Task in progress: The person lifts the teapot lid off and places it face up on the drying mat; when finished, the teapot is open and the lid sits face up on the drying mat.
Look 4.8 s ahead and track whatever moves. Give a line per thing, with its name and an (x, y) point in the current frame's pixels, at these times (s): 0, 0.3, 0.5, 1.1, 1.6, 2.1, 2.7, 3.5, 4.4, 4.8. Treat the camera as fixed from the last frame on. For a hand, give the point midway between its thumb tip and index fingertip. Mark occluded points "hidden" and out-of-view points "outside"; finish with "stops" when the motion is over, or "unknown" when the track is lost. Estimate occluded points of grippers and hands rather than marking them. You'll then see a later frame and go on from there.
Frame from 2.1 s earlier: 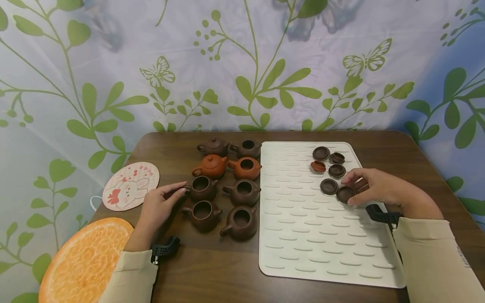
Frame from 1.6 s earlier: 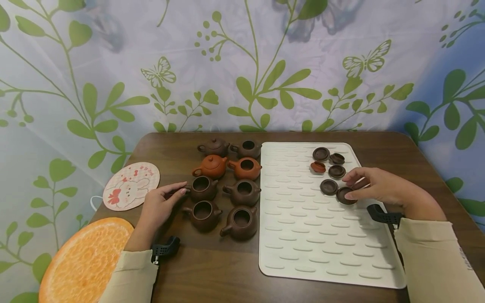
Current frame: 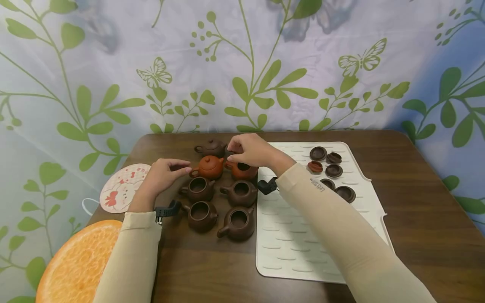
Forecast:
orange-red clay teapot lid: (209, 162) (209, 162) (207, 163) (207, 163) (208, 163) (208, 163) (208, 163) (207, 157) (233, 152) (249, 151)
right hand: (232, 155) (213, 157) (208, 160) (207, 160) (207, 160) (208, 160) (207, 160) (208, 153) (237, 141) (254, 144)

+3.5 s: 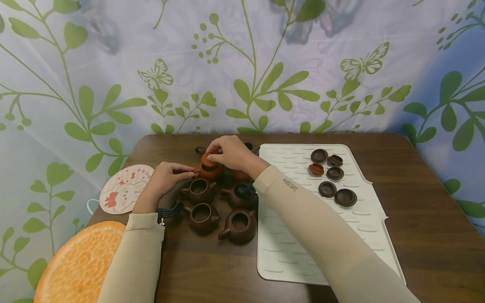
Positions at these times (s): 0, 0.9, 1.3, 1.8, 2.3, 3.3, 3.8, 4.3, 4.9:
orange-red clay teapot lid: (208, 160) (235, 155) (251, 154) (280, 161) (307, 159) (304, 174) stops
right hand: (210, 156) (239, 144) (256, 147) (280, 161) (306, 159) (305, 175) (303, 177) (304, 176) (308, 173)

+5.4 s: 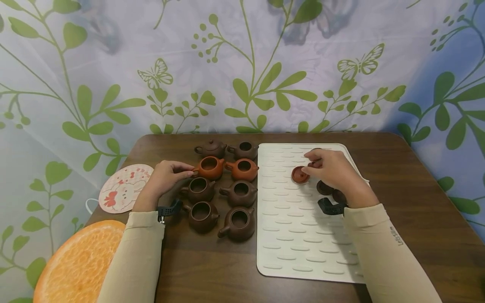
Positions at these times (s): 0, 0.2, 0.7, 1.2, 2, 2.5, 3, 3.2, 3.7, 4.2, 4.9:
purplish-brown teapot lid: (211, 145) (211, 145) (211, 145) (211, 145) (211, 145) (210, 143) (209, 145) (209, 144) (209, 141) (210, 138) (218, 135)
left hand: (196, 171) (196, 171) (193, 162) (194, 145) (202, 145) stops
right hand: (307, 163) (302, 161) (281, 153) (255, 147) (217, 141) (211, 140) (210, 140) (210, 140) (208, 135) (211, 132) (220, 125)

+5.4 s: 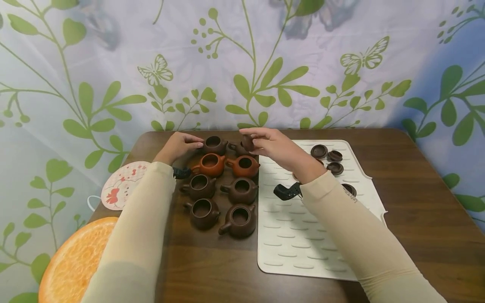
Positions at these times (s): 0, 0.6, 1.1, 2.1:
purplish-brown teapot lid: (248, 142) (293, 154) (316, 171) (321, 203)
right hand: (249, 135) (292, 155) (316, 172) (322, 207)

